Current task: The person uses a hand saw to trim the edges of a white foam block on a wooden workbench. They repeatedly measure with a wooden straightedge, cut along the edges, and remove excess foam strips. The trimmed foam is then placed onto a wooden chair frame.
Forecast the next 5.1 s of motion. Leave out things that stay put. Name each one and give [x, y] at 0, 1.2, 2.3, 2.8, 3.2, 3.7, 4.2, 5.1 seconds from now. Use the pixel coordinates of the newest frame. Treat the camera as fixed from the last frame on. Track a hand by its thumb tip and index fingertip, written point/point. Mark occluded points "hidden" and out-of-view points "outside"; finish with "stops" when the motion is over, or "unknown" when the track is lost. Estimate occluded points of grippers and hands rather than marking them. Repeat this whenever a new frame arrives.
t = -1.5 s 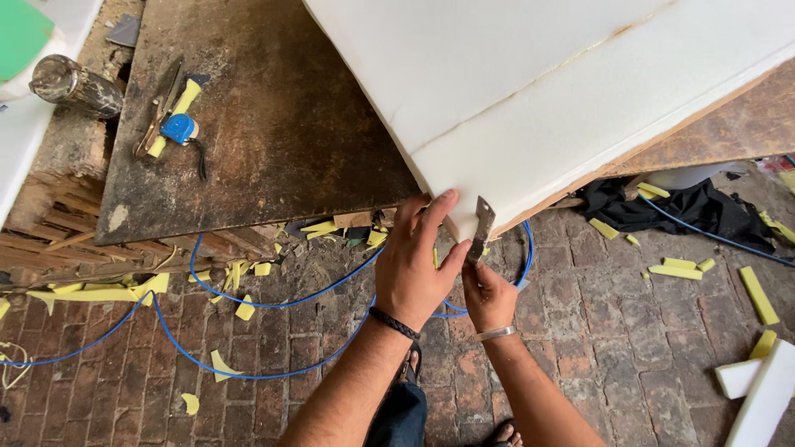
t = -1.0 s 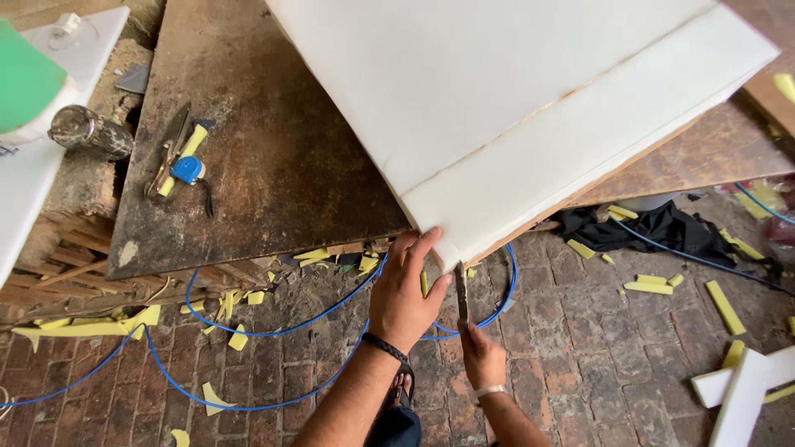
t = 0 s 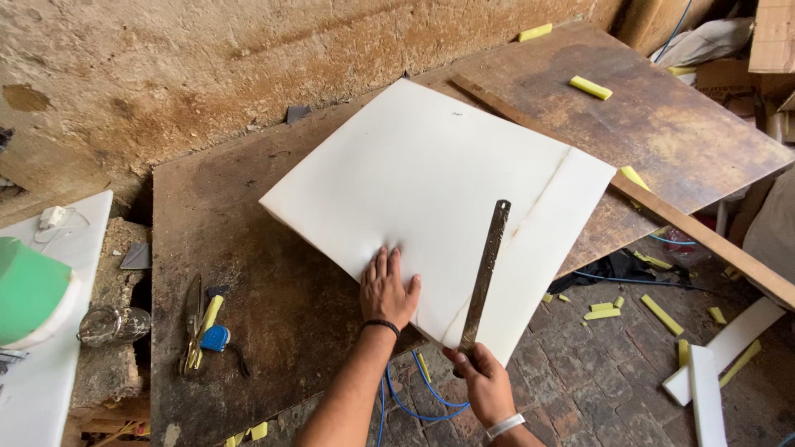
large white foam block: [441, 205] [450, 241] [457, 239] stops
metal hand saw blade: [486, 276] [515, 230] [620, 304] [593, 303] [586, 305] [596, 298] [588, 302] [593, 305]
left hand: [416, 276]/[392, 247] [394, 309]/[370, 274] [582, 313]/[570, 252] [580, 307]/[578, 245] stops
right hand: [462, 355]/[455, 352] [517, 306]/[517, 304] [589, 355]/[595, 348] [577, 325]/[581, 320] [572, 325]/[576, 320] [573, 322]/[577, 317] [571, 323]/[575, 318] [570, 321]/[576, 326]

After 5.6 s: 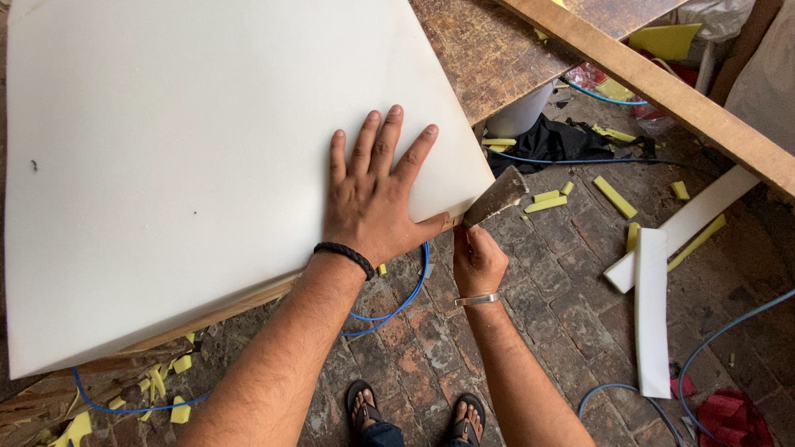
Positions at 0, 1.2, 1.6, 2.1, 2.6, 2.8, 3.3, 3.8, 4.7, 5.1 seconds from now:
large white foam block: [224, 147] [217, 146] [213, 148] [224, 151] [210, 108] [212, 103] [206, 117] [229, 128] [182, 101] [182, 101]
metal hand saw blade: [494, 199] [487, 193] [489, 194] [467, 229] [510, 278] [577, 212] [595, 8] [516, 26] [411, 65] [411, 92]
long wooden straightedge: [621, 68] [621, 68] [621, 68] [621, 68] [621, 68] [621, 68] [621, 68] outside outside outside
left hand: [447, 219]/[431, 126] [440, 217]/[429, 124] [439, 216]/[430, 124] [439, 221]/[433, 127] [428, 224]/[423, 124] [434, 224]/[431, 128] [450, 186]/[427, 99] [462, 202]/[437, 113] outside outside
right hand: [460, 228]/[464, 225] [460, 234]/[463, 225] [461, 226]/[466, 231] [456, 257]/[459, 251] [497, 337]/[503, 336] [515, 300]/[524, 298] [541, 131]/[556, 134] [558, 89]/[555, 88] [447, 159]/[452, 160] [447, 180]/[446, 179]

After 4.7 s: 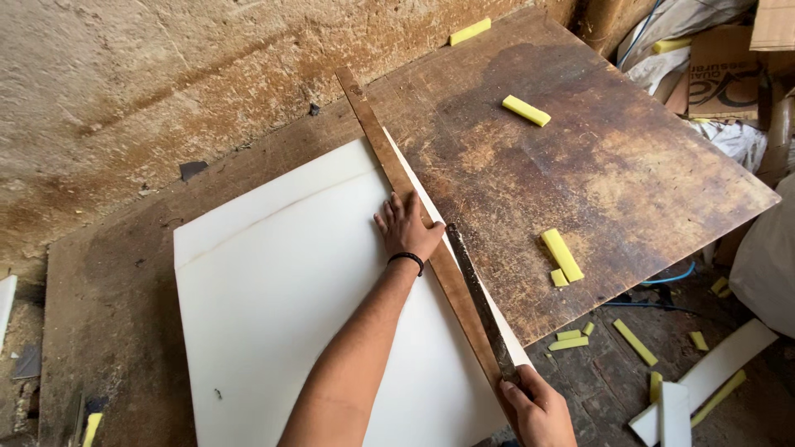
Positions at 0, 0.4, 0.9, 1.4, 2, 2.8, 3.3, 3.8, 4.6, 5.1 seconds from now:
metal hand saw blade: [478, 300] [474, 306] [509, 314] [535, 309] [544, 290] [366, 111] [363, 104] [367, 148] [364, 158] [403, 214]
long wooden straightedge: [437, 255] [442, 251] [453, 285] [519, 339] [476, 327] [400, 198] [396, 179] [412, 214] [408, 216] [414, 249]
left hand: [442, 224]/[412, 187] [432, 226]/[403, 195] [432, 226]/[402, 195] [433, 220]/[412, 191] [426, 225]/[404, 195] [411, 220]/[372, 190] [410, 222]/[373, 191] [409, 223]/[373, 193] [408, 250]/[376, 194] [401, 250]/[372, 187]
right hand: [507, 382]/[510, 379] [504, 386]/[502, 380] [550, 408]/[550, 410] [554, 402]/[546, 404] [551, 392]/[551, 384] [376, 155]/[391, 165] [364, 145]/[374, 150] [397, 183]/[393, 163] [370, 174]/[371, 161] [416, 251]/[407, 228]

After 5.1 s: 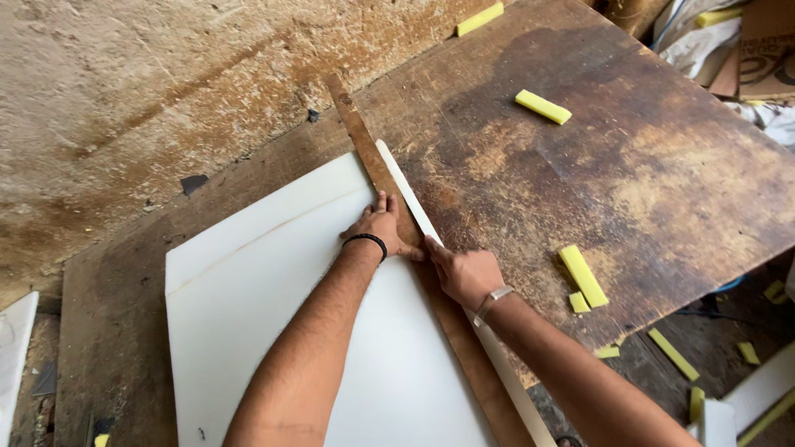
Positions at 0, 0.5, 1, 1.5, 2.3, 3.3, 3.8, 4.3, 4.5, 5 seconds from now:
metal hand saw blade: [424, 223] [478, 308] [550, 420] outside [425, 184] [471, 288] [527, 382] outside outside outside
long wooden straightedge: [435, 286] [474, 312] [516, 383] [517, 398] [476, 311] [470, 308] [514, 370] [520, 400] [517, 398] [513, 401]
left hand: [422, 263]/[391, 190] [471, 343]/[454, 267] [488, 342]/[452, 257] [486, 342]/[450, 260] [465, 309]/[436, 255] [460, 300]/[428, 233] [513, 378]/[481, 296] [513, 380]/[473, 299] [509, 378]/[471, 298] [504, 382]/[466, 302]
right hand: [438, 265]/[429, 238] [479, 304]/[472, 275] outside/[565, 437] outside [447, 228]/[445, 203] [497, 334]/[483, 297] [542, 402]/[530, 368] outside outside outside

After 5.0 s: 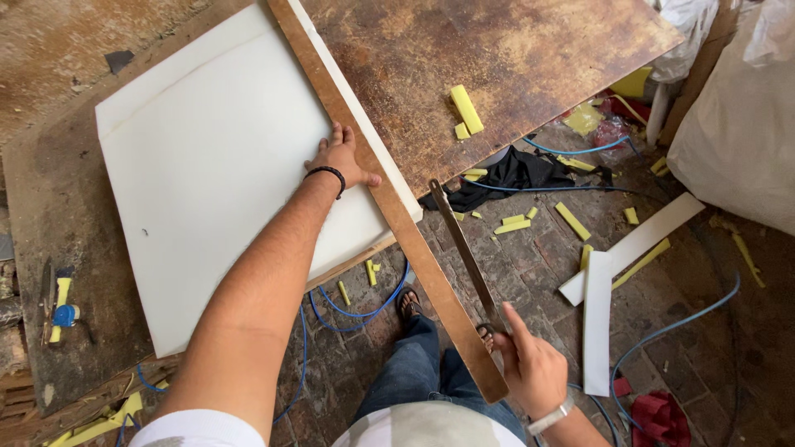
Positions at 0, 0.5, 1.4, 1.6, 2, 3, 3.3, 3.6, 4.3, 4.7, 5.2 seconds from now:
large white foam block: [238, 171] [236, 171] [246, 193] [254, 209] [274, 210] [282, 219] [273, 219] [258, 228] [288, 228] [286, 248] [267, 260]
metal hand saw blade: [466, 255] [443, 169] [558, 122] [533, 112] [267, 133] [222, 252] [198, 148] [165, 182] [239, 183] [228, 305] outside
long wooden straightedge: [383, 192] [393, 144] [476, 67] [471, 64] [475, 40] hidden hidden hidden hidden hidden hidden
left hand: [380, 185]/[347, 126] [384, 176]/[365, 146] [402, 214]/[352, 181] [404, 229]/[359, 195] [414, 259]/[373, 220] [248, 419]/[234, 367] [289, 380]/[222, 384] [297, 334]/[238, 367] [322, 356]/[245, 374] [267, 418]/[232, 436] outside
right hand: [496, 340]/[503, 317] [475, 231]/[468, 232] [574, 163]/[580, 165] [552, 159]/[552, 161] [344, 154]/[347, 156] [284, 250]/[286, 252] [279, 159]/[284, 158] [242, 165]/[246, 160] [314, 176]/[319, 175] [303, 294]/[302, 293] outside

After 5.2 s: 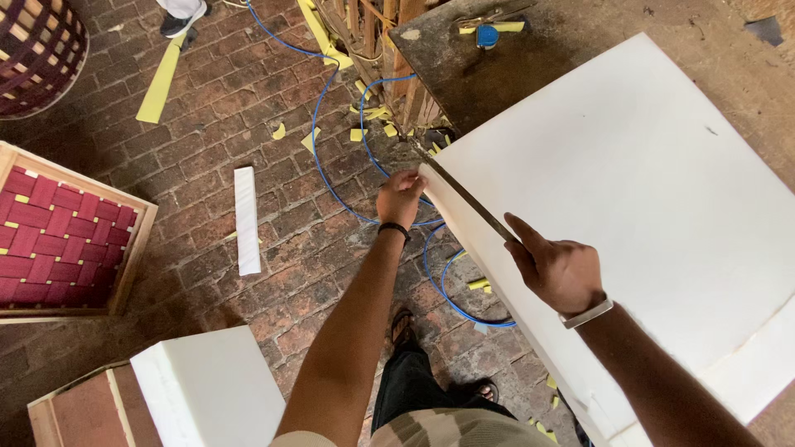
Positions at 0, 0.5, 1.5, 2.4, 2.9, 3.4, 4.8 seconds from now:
metal hand saw blade: [466, 196] [455, 180] [448, 183] [438, 171] [449, 182] [469, 195] [514, 222]
thin white foam strip: [491, 267] [488, 269] [488, 255] [492, 253] [493, 248] [505, 254] [527, 264]
left hand: [423, 178]/[416, 173] [428, 178]/[419, 174] [420, 179]/[418, 181] [411, 185]/[411, 187] [406, 190]/[407, 192] [402, 195]/[401, 198] [390, 212]/[389, 216]
right hand: [509, 244]/[509, 223] [500, 225]/[495, 207] [491, 217]/[485, 199] [471, 192]/[465, 182] [500, 212]/[489, 201] [513, 229]/[503, 212] [560, 251]/[551, 240]

